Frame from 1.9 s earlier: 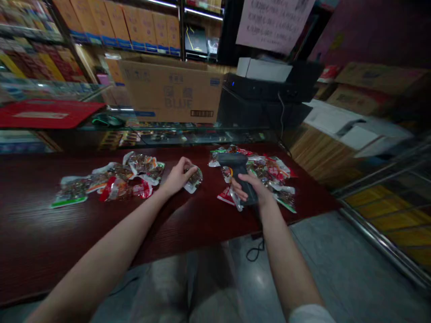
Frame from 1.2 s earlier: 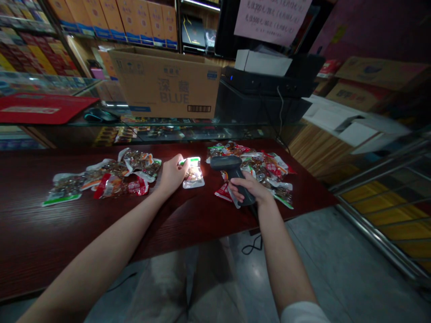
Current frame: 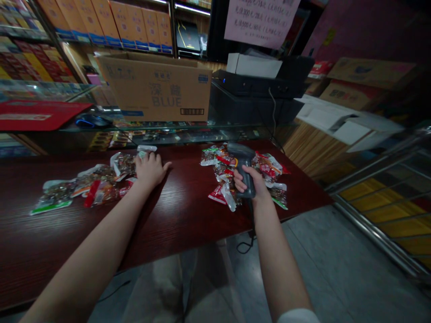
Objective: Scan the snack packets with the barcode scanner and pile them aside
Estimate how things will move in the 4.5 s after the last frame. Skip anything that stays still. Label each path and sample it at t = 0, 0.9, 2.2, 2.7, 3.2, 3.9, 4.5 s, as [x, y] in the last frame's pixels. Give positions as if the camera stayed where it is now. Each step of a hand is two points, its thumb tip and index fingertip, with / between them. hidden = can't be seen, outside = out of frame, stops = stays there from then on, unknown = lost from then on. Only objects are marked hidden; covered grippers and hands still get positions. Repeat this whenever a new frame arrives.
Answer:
black barcode scanner: [244, 165] [247, 164] [232, 171] [245, 165] [276, 186] [264, 189] [235, 193]
green-edged snack packet: [146, 155] [146, 164] [146, 164] hidden hidden hidden hidden
green-edged snack packet: [210, 156] [210, 156] [200, 163] [162, 174] [159, 171] [156, 174] [156, 174]
small clear snack packet: hidden hidden [217, 151] [217, 151] [217, 151] [214, 160] [193, 169]
left hand: [171, 162]/[161, 154] [206, 160]/[195, 149] [199, 172]/[198, 172] [158, 160]/[154, 161] [190, 180]/[182, 173] [221, 170]/[212, 166] [197, 173]/[195, 165]
right hand: [242, 166]/[236, 166] [245, 165]/[238, 165] [225, 178]/[227, 178] [241, 167]/[234, 166] [275, 187]/[265, 182] [263, 189]/[253, 185] [230, 194]/[228, 195]

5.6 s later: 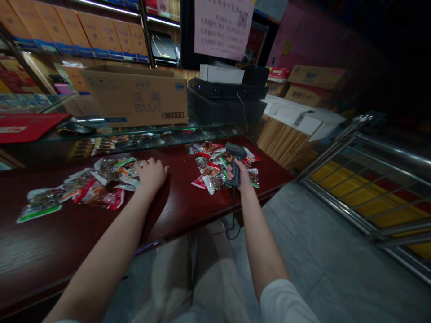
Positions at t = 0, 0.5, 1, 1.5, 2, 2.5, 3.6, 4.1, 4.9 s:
black barcode scanner: [236, 161] [231, 162] [229, 166] [224, 171] [225, 171] [225, 171] [231, 164] [230, 164] [196, 165]
red snack packet: [202, 151] [204, 151] [193, 152] [186, 159] [187, 158] [160, 162] [149, 168] stops
small clear packet of brown snack: hidden hidden hidden hidden hidden [197, 149] [204, 145] [190, 146] [159, 158]
left hand: [169, 166]/[161, 164] [211, 155]/[203, 151] [193, 158]/[191, 150] [191, 165]/[184, 155] [191, 165]/[184, 155] [164, 168]/[154, 156] [205, 149]/[201, 144] [184, 142]/[185, 142] [158, 161]/[156, 170]
right hand: [234, 158]/[229, 160] [229, 161]/[226, 164] [227, 165]/[222, 169] [222, 171]/[218, 174] [222, 171]/[220, 175] [222, 170]/[217, 173] [231, 160]/[224, 165] [231, 161]/[224, 166] [195, 163]/[190, 169]

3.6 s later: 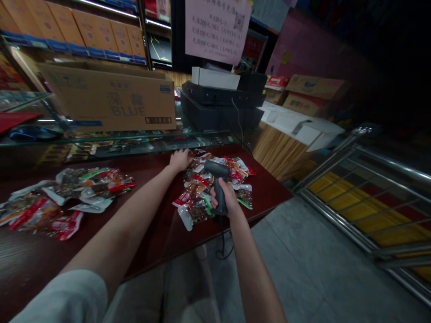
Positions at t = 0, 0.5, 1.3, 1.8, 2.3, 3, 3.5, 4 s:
black barcode scanner: [219, 181] [218, 181] [176, 183] [204, 171] [208, 172] [208, 172] [202, 176] [190, 185]
small clear packet of brown snack: [192, 155] [170, 159] [129, 173] [107, 177] [121, 177] hidden hidden hidden
small clear packet of brown snack: hidden hidden hidden [181, 159] [181, 159] [176, 164] [151, 158] [153, 168]
left hand: [194, 159]/[191, 152] [166, 153]/[167, 153] [129, 177]/[125, 187] [96, 193]/[109, 183] [178, 161]/[179, 150] [179, 170]/[173, 162] [154, 169]/[144, 161] [157, 180]/[148, 169]
right hand: [219, 177]/[212, 181] [218, 179]/[211, 183] [173, 180]/[169, 187] [205, 167]/[199, 174] [207, 167]/[200, 172] [208, 167]/[201, 173] [202, 174]/[196, 179] [187, 192]/[187, 191]

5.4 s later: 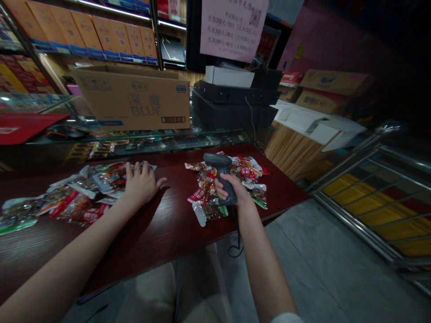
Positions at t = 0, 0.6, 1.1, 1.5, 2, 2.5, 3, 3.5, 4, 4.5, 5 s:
black barcode scanner: [223, 173] [223, 172] [217, 176] [211, 183] [209, 183] [213, 181] [220, 174] [230, 169] [229, 169] [220, 173] [217, 174]
white-edged packet of brown snack: [195, 168] [200, 165] [176, 170] [165, 167] [169, 172] [152, 169] [141, 171] [145, 174] stops
red snack packet: [198, 196] [198, 196] [198, 196] [198, 196] [198, 196] [198, 196] [198, 196] [202, 192] [196, 161] [186, 165] [186, 166]
left hand: [166, 178]/[153, 172] [197, 170]/[192, 165] [177, 177]/[178, 174] [174, 179]/[172, 170] [175, 182]/[175, 168] [160, 179]/[162, 167] [165, 180]/[155, 177] [207, 187]/[199, 176] [201, 164]/[190, 158] [186, 176]/[183, 160] [183, 175]/[183, 159]
right hand: [220, 174]/[221, 180] [221, 171]/[216, 172] [215, 178]/[214, 181] [208, 187]/[204, 186] [206, 189]/[210, 190] [210, 185]/[209, 183] [217, 175]/[217, 177] [227, 168]/[222, 169] [226, 169]/[220, 170] [217, 177]/[211, 175] [213, 178]/[211, 178]

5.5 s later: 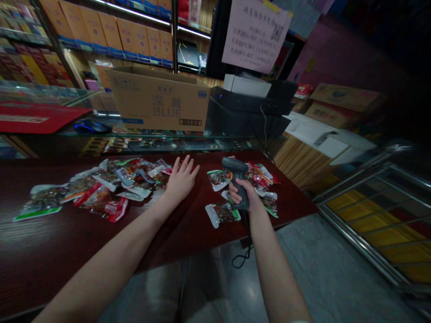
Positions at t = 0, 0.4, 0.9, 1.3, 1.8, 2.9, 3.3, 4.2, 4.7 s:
black barcode scanner: [238, 177] [263, 173] [275, 171] [253, 169] [245, 165] [220, 177] [222, 177] [233, 171] [234, 172]
green-edged snack packet: [222, 214] [222, 214] [222, 200] [207, 174] [194, 161] [196, 161] [195, 162] [150, 165] [153, 168]
green-edged snack packet: [217, 179] [217, 179] [217, 179] [217, 179] [217, 179] [217, 179] [217, 179] [217, 179] [209, 169]
left hand: [195, 178]/[202, 167] [192, 176]/[185, 168] [226, 208]/[225, 190] [209, 180]/[208, 164] [197, 170]/[189, 149] [194, 173]/[193, 154] [194, 173]/[193, 154] [184, 174]/[179, 168] [206, 175]/[207, 165]
right hand: [236, 180]/[230, 178] [261, 175]/[253, 174] [272, 172]/[267, 175] [250, 168]/[249, 170] [241, 165]/[237, 168] [214, 182]/[213, 180] [218, 180]/[217, 179] [231, 172]/[226, 172] [232, 171]/[226, 171]

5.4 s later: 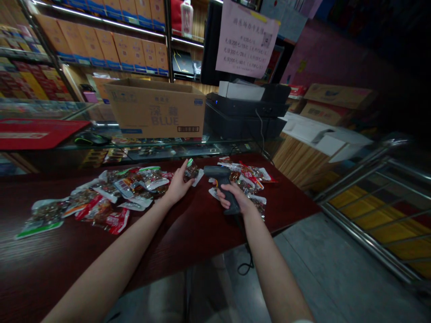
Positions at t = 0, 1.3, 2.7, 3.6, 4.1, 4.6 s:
black barcode scanner: [224, 184] [222, 185] [240, 175] [225, 185] stops
green-edged snack packet: [193, 172] [196, 174] [166, 180] [166, 180] hidden hidden
green-edged snack packet: hidden hidden [219, 174] [193, 175] [192, 176] [173, 175]
left hand: [193, 179]/[189, 159] [195, 182]/[196, 165] [220, 178]/[210, 171] [190, 184]/[191, 170] [187, 186]/[191, 167] [189, 183]/[194, 174]
right hand: [221, 186]/[217, 184] [216, 191]/[215, 188] [237, 176]/[233, 174] [219, 191]/[214, 186] [217, 193]/[215, 189] [220, 190]/[216, 184]

